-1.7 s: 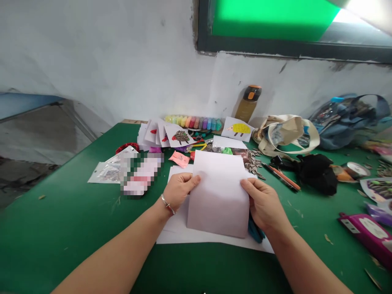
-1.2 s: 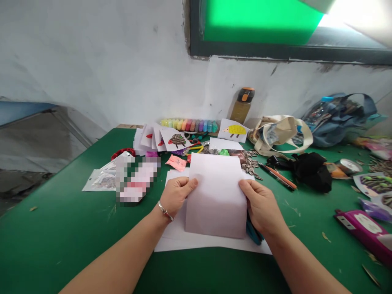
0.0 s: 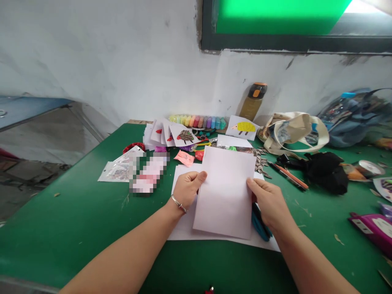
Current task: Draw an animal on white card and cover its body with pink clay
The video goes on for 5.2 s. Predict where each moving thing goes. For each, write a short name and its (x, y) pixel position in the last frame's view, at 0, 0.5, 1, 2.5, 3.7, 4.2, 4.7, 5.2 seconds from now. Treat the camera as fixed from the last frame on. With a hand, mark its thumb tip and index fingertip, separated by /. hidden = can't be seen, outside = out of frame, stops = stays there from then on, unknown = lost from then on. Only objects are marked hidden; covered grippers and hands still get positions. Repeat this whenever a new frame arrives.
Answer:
white paper card: (225, 192) (231, 191) (241, 181) (248, 175) (225, 182) (224, 179) (218, 170) (228, 177)
white paper sheet: hidden hidden (206, 189) (211, 204) stops
left hand: (208, 171)/(199, 188) (213, 177)/(207, 186) (205, 173)/(198, 181) (217, 186)/(214, 188) (211, 176)/(207, 164) (207, 173)/(205, 166) (202, 169)/(202, 163) (209, 173)/(203, 158)
right hand: (248, 179)/(249, 190) (251, 178)/(250, 185) (261, 173)/(262, 181) (272, 173)/(269, 175) (247, 181)/(248, 165) (246, 183)/(248, 163) (245, 170)/(241, 164) (255, 168)/(253, 168)

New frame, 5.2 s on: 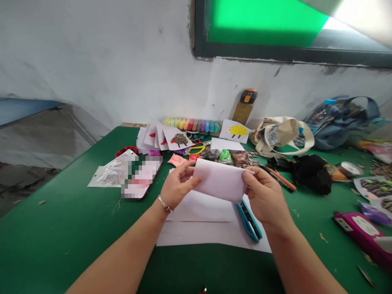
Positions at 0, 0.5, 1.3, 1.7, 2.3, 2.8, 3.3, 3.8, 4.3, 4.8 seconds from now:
white paper card: (219, 180) (214, 182) (212, 175) (210, 172) (213, 169) (211, 169) (210, 169) (210, 169) (220, 188) (221, 196)
left hand: (201, 178)/(196, 162) (196, 171)/(191, 169) (200, 174)/(192, 178) (197, 172)/(191, 175) (198, 172)/(194, 176) (199, 174)/(195, 179) (206, 178)/(201, 184) (206, 179)/(200, 185) (211, 193)/(204, 198) (207, 196)/(200, 202)
right hand: (245, 172)/(244, 171) (240, 172)/(231, 175) (230, 177)/(234, 185) (224, 184)/(229, 192) (226, 182)/(228, 191) (222, 183)/(224, 192) (219, 183)/(221, 192) (216, 186)/(217, 193) (240, 171)/(230, 172) (229, 184)/(227, 187)

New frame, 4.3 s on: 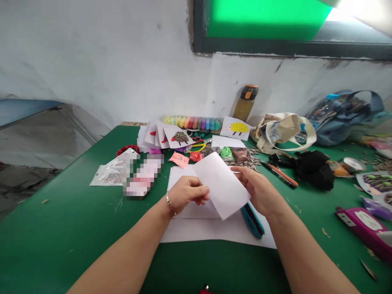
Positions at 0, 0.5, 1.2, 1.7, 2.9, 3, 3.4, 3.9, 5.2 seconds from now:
white paper card: (222, 185) (223, 192) (221, 186) (223, 182) (218, 187) (217, 190) (219, 196) (221, 196) (213, 186)
left hand: (213, 189)/(206, 195) (209, 193)/(202, 199) (208, 185)/(201, 192) (211, 189)/(203, 195) (209, 181)/(198, 189) (209, 182)/(198, 191) (213, 185)/(202, 193) (213, 185)/(202, 194) (204, 178)/(194, 187)
right hand: (242, 168)/(232, 169) (231, 181)/(229, 183) (231, 176)/(232, 183) (235, 173)/(233, 179) (232, 174)/(230, 184) (234, 173)/(230, 182) (236, 171)/(235, 179) (238, 170)/(240, 182) (229, 177)/(234, 191)

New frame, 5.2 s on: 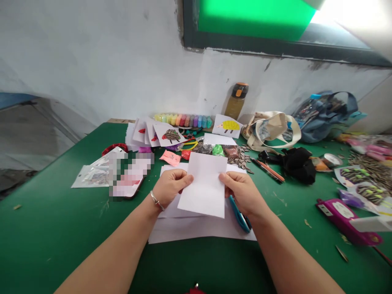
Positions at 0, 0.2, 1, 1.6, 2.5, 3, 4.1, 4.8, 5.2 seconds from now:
white paper card: (204, 185) (200, 180) (196, 175) (207, 194) (206, 182) (201, 177) (199, 185) stops
blue utility knife: (239, 214) (239, 214) (239, 214) (239, 214) (239, 214) hidden (230, 180) (231, 185) (232, 190)
left hand: (194, 177)/(185, 186) (191, 174)/(181, 183) (185, 169)/(177, 180) (200, 183)/(187, 192) (191, 175)/(185, 182) (195, 176)/(192, 158) (203, 200)/(204, 182) stops
right hand: (220, 175)/(224, 189) (214, 182)/(220, 196) (207, 200)/(213, 212) (221, 174)/(221, 179) (211, 183)/(210, 191) (200, 184)/(201, 191) (235, 188)/(233, 183) (239, 191)/(231, 183) (238, 193)/(229, 187)

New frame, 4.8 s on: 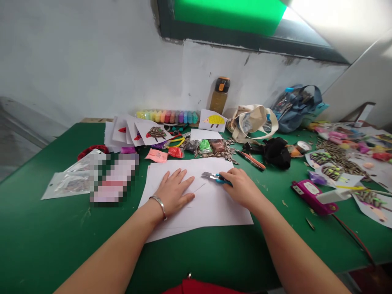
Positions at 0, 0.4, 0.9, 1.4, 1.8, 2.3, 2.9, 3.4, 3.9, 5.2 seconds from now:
white paper card: (187, 182) (187, 182) (187, 182) (187, 182) (187, 182) (186, 183) (186, 184) (185, 184) (187, 184) (189, 193)
blue utility knife: (218, 178) (219, 182) (218, 181) (215, 188) (209, 190) (201, 197) (194, 206) (175, 226) (240, 190) (248, 191)
right hand: (226, 183)/(218, 177) (225, 185)/(216, 180) (224, 183)/(215, 178) (222, 189)/(213, 185) (216, 193)/(208, 187) (211, 202)/(202, 195) (205, 209)/(196, 203) (192, 224)/(182, 219) (244, 196)/(241, 181) (186, 172)/(185, 170)

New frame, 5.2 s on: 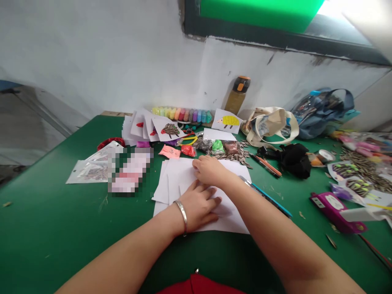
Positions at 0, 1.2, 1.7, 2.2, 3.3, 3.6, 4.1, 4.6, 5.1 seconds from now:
black pen: (264, 166) (264, 166) (264, 166) (264, 166) (257, 158) (256, 158) (255, 158) (227, 171) (219, 173)
right hand: (198, 170)/(196, 168) (185, 166)/(180, 163) (196, 165)/(187, 165) (214, 191)/(208, 192) (265, 163)/(261, 164) (264, 164)/(261, 163) (260, 165)/(258, 164) (226, 164)/(222, 154) (225, 174)/(218, 166)

